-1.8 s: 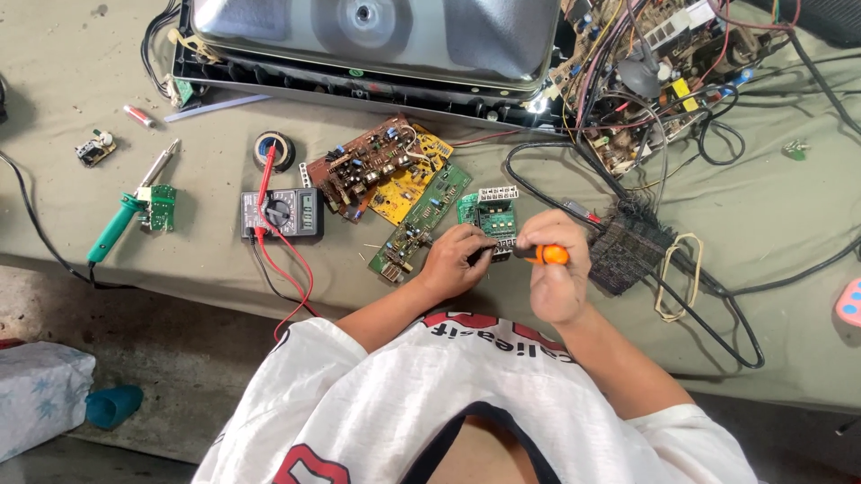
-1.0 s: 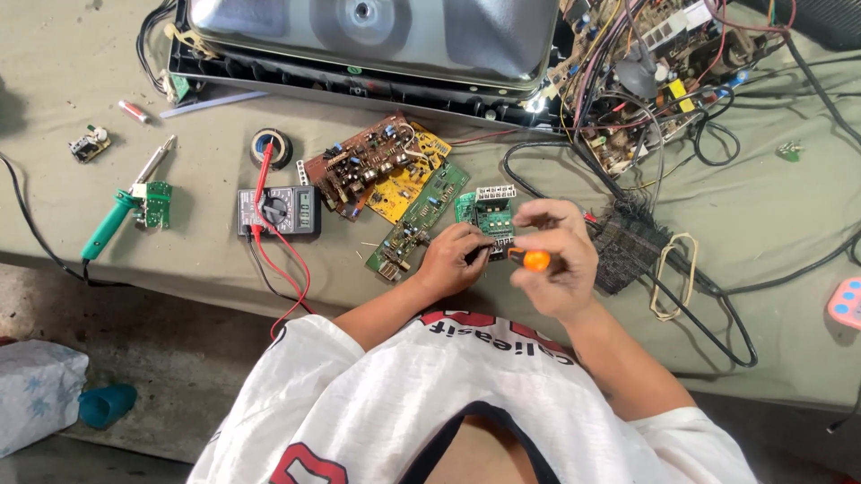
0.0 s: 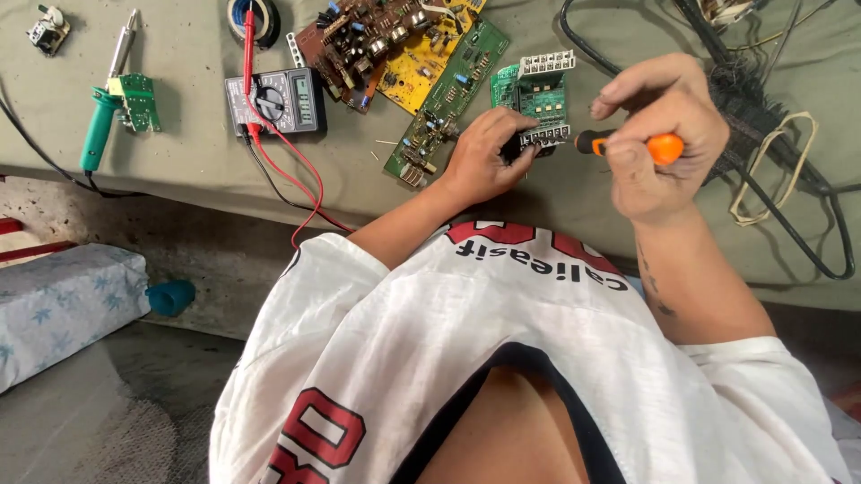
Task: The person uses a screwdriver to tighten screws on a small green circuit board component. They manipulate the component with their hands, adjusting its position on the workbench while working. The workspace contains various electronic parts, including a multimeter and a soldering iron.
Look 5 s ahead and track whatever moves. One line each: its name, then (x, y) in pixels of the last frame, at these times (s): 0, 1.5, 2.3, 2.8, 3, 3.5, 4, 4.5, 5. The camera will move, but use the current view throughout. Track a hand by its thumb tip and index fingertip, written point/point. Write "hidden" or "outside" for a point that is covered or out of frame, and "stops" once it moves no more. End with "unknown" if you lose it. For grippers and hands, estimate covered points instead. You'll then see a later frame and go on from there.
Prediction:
orange and black screwdriver: (616, 145) (682, 182) (664, 188) (682, 174) (698, 166) (711, 203) (705, 202) (708, 192) (709, 194)
left hand: (535, 144)/(535, 125) (502, 163)/(505, 155) (504, 172)/(509, 163) (513, 156)/(517, 144) (512, 151)/(519, 138) (521, 169)/(528, 159) stops
right hand: (623, 134)/(615, 141) (713, 194)/(676, 185) (674, 165)/(662, 171) (770, 166)/(725, 160) (804, 172)/(768, 151) outside/(779, 221) outside/(785, 212) outside/(785, 197) outside/(789, 198)

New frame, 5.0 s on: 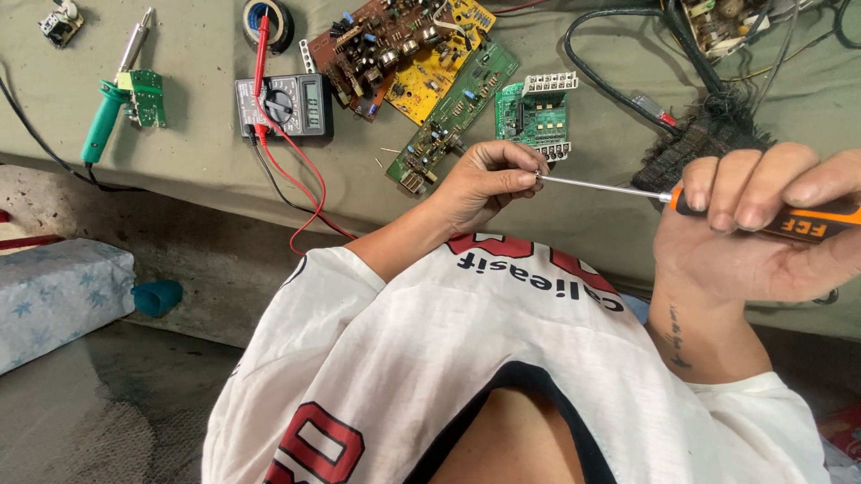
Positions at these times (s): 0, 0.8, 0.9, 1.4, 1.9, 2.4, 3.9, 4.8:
orange and black screwdriver: (710, 204) (715, 205) (714, 205) (712, 211) (718, 212) (717, 215) (719, 216) (712, 235)
right hand: outside/(786, 210) outside/(792, 211) outside/(788, 212) outside/(774, 223) outside/(795, 223) outside/(785, 233) outside/(792, 227) (859, 312)/(750, 244)

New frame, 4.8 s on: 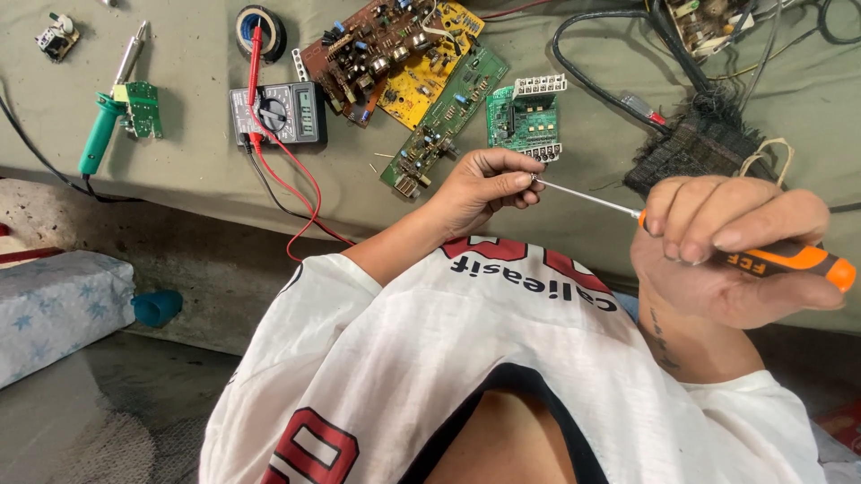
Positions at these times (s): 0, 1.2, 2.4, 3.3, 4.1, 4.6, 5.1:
orange and black screwdriver: (693, 233) (649, 203) (627, 183) (619, 189) (618, 187) (615, 186) (624, 188)
left hand: (527, 180)/(537, 168) (515, 177)/(518, 145) (523, 171)/(521, 147) (521, 159)/(523, 149) (523, 164)/(518, 150) (522, 164)/(516, 150) (525, 159)/(523, 151)
right hand: (834, 304)/(731, 241) (716, 232)/(655, 197) (676, 194)/(637, 169) (656, 206)/(617, 180) (651, 200)/(619, 175) (649, 200)/(616, 175) (659, 201)/(624, 176)

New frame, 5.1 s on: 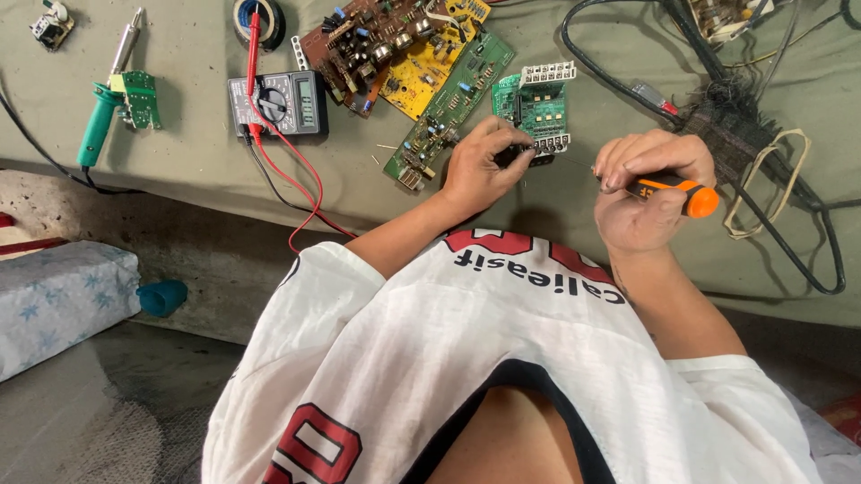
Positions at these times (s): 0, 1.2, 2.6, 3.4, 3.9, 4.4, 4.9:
right hand: (674, 198)/(636, 170) (702, 197)/(656, 171) (671, 185)/(630, 161) (672, 186)/(631, 162) (678, 189)/(635, 164) (678, 183)/(636, 160) (674, 182)/(632, 158)

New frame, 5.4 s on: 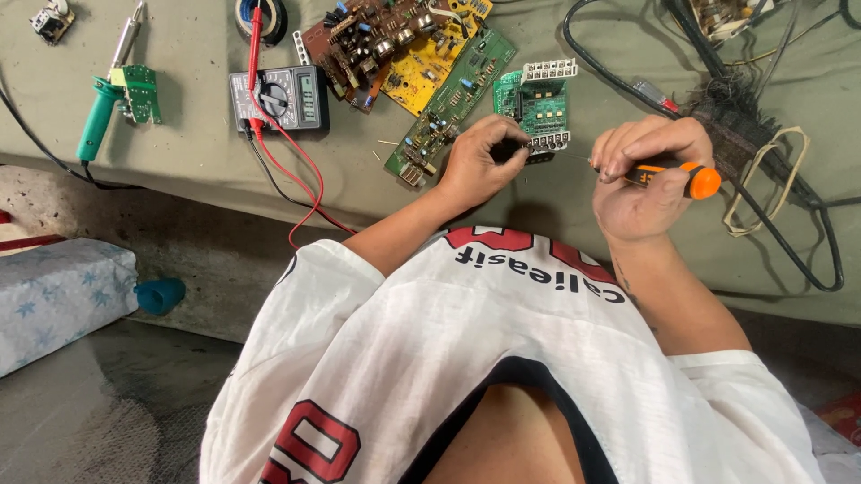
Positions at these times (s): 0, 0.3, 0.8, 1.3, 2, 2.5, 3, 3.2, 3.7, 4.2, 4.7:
orange and black screwdriver: (639, 169) (635, 170) (632, 169) (637, 173) (621, 178) (623, 181) (634, 179) (633, 179) (627, 179) (618, 180) (627, 174)
right hand: (677, 175)/(636, 155) (675, 176)/(631, 156) (673, 174)/(630, 155) (677, 180)/(635, 158) (657, 192)/(616, 171) (663, 196)/(619, 175) (667, 192)/(629, 165) (667, 192)/(629, 165) (659, 187)/(622, 164) (651, 195)/(611, 174) (668, 183)/(623, 166)

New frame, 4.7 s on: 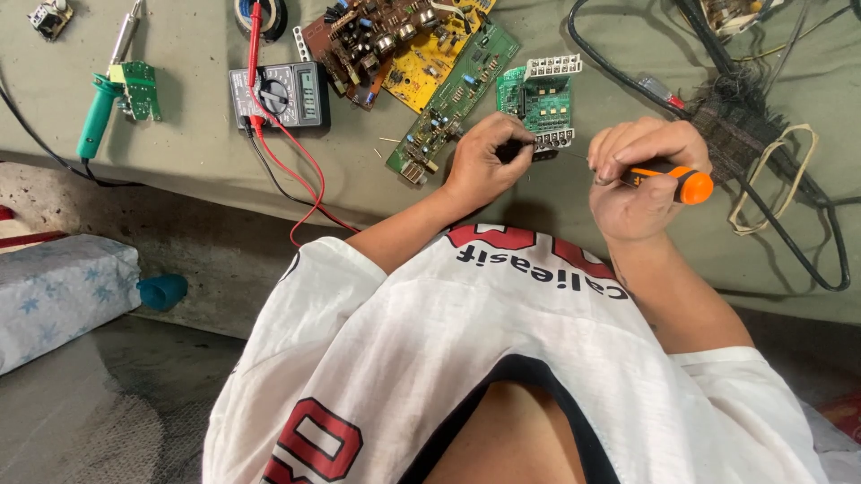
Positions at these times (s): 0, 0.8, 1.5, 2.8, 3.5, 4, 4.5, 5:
orange and black screwdriver: (632, 172) (648, 169) (668, 160) (673, 190) (620, 203) (616, 202) (622, 205) (628, 199)
right hand: (674, 181)/(628, 163) (647, 162)/(614, 161) (663, 144)/(626, 151) (732, 187)/(696, 173) (596, 177)/(593, 187) (584, 169)/(575, 183) (589, 171)/(579, 185) (607, 170)/(589, 178)

